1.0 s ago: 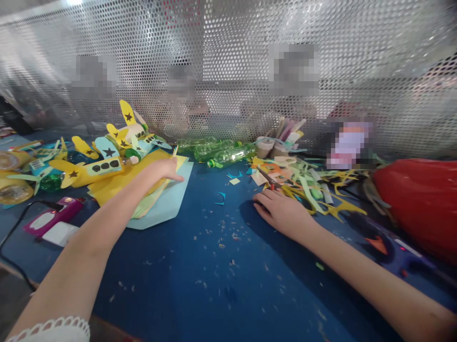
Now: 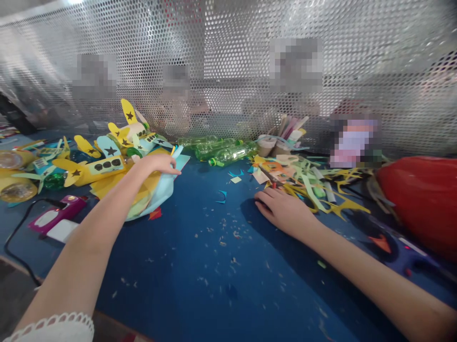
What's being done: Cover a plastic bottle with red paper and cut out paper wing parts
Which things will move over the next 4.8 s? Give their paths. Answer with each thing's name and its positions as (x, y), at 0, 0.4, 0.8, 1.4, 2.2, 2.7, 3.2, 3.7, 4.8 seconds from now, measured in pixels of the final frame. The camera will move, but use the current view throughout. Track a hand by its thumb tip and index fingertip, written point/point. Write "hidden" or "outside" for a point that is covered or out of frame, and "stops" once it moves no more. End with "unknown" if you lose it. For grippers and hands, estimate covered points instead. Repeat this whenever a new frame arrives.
red paper sheet: hidden hidden (172, 160) (168, 171) (163, 185) (218, 203) (253, 205) (253, 195) (252, 191)
stack of yellow, green and blue paper sheets: (144, 190) (145, 190) (141, 185) (139, 182) (141, 183) (145, 187) (144, 183) stops
left hand: (180, 174)/(176, 171) (174, 177)/(174, 170) (166, 168)/(170, 162) (164, 169)/(170, 160) (168, 172)/(168, 164) (173, 174)/(173, 165) (246, 254)/(251, 217) (247, 234)/(237, 233) (226, 211)/(215, 209)
right hand: (257, 201)/(257, 201) (257, 201)/(257, 201) (250, 200)/(247, 200) (158, 179)/(158, 178) (162, 184)/(165, 177) (247, 208)/(242, 196) (285, 231)/(284, 221) (293, 235)/(292, 238) (292, 219)/(296, 221)

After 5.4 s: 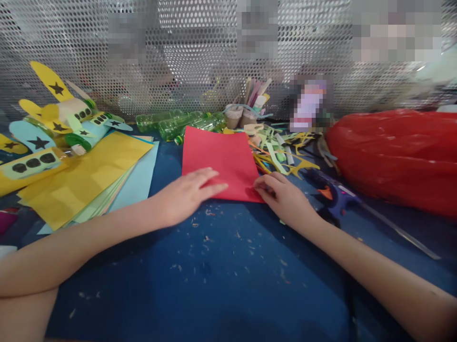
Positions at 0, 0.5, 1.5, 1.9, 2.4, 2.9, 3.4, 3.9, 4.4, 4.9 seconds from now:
left hand: (204, 198)/(223, 185) (225, 232)/(228, 200) unknown
right hand: (259, 187)/(255, 189) (259, 185)/(256, 186) (243, 213)/(231, 204) (243, 212)/(231, 204) (252, 206)/(249, 209) (266, 200)/(278, 212) (247, 209)/(237, 204) (248, 207)/(239, 204) (247, 205)/(237, 198) (247, 201)/(242, 184)

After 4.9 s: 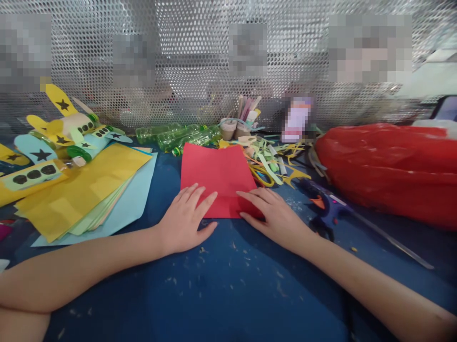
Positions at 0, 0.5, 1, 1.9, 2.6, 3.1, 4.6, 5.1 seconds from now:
red paper sheet: (217, 181) (218, 181) (219, 180) (222, 178) (232, 154) (221, 157) (205, 153) (192, 158)
left hand: (215, 221)/(215, 193) (214, 215)/(212, 191) (212, 211)/(210, 186) (203, 196)/(201, 181) (200, 180)/(193, 164) (183, 169)/(182, 161) (203, 181)/(199, 178) (196, 185)/(191, 177)
right hand: (243, 211)/(237, 194) (247, 208)/(249, 206) (246, 208)/(243, 195) (252, 204)/(252, 197) (284, 175)/(285, 176) (268, 182)/(276, 180) (237, 172)/(237, 163) (238, 172)/(243, 166)

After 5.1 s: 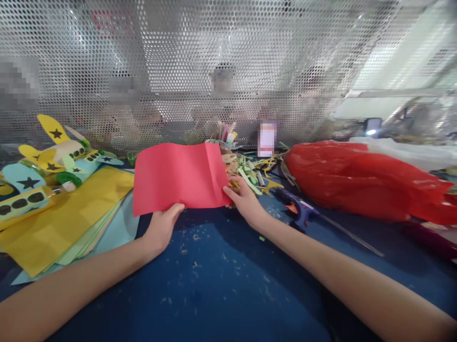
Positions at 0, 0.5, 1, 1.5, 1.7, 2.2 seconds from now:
red paper sheet: (181, 178) (178, 191) (178, 191) (173, 188) (173, 187) (160, 176)
left hand: (186, 201)/(182, 195) (195, 204)/(199, 207) (197, 210)/(197, 215) (191, 202)/(190, 195) (190, 200)/(188, 192) (177, 185)/(177, 182)
right hand: (222, 187)/(226, 182) (216, 195)/(215, 194) (215, 195)/(218, 199) (233, 191)/(241, 187) (237, 190)/(242, 192) (220, 189)/(228, 192)

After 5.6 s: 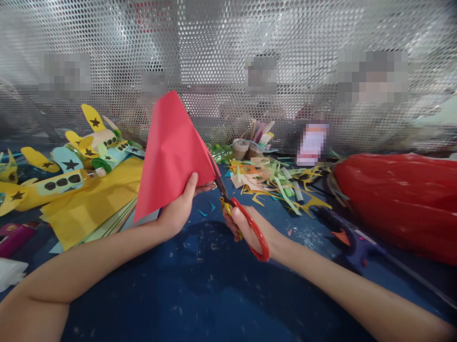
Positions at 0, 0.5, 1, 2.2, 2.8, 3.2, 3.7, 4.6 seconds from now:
red paper sheet: hidden (174, 156) (174, 157) (172, 151) (180, 134) (208, 166) (220, 188) (219, 187)
scissors with red and yellow handles: (230, 203) (229, 203) (229, 202) (233, 195) (244, 185) (282, 172) (289, 170) (297, 170)
right hand: (228, 205)/(232, 223) (227, 206)/(231, 223) (228, 206)/(231, 224) (231, 202)/(218, 217) (254, 186)/(236, 205) (259, 167)/(254, 177) (254, 173)/(261, 165) (262, 175)/(271, 169)

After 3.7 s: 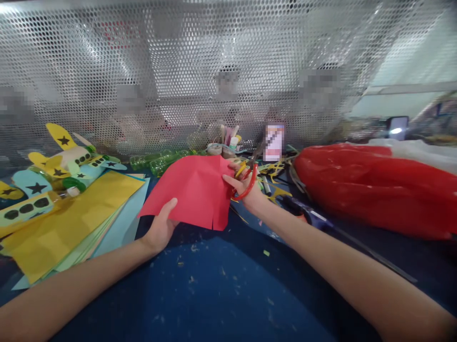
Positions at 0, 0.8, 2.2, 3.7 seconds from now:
left hand: (177, 196)/(183, 194) (183, 196)/(187, 194) (193, 204)/(187, 192) (189, 204)/(197, 207)
right hand: (223, 174)/(229, 166) (230, 175)/(238, 169) (229, 174)/(240, 171) (221, 178)/(232, 175)

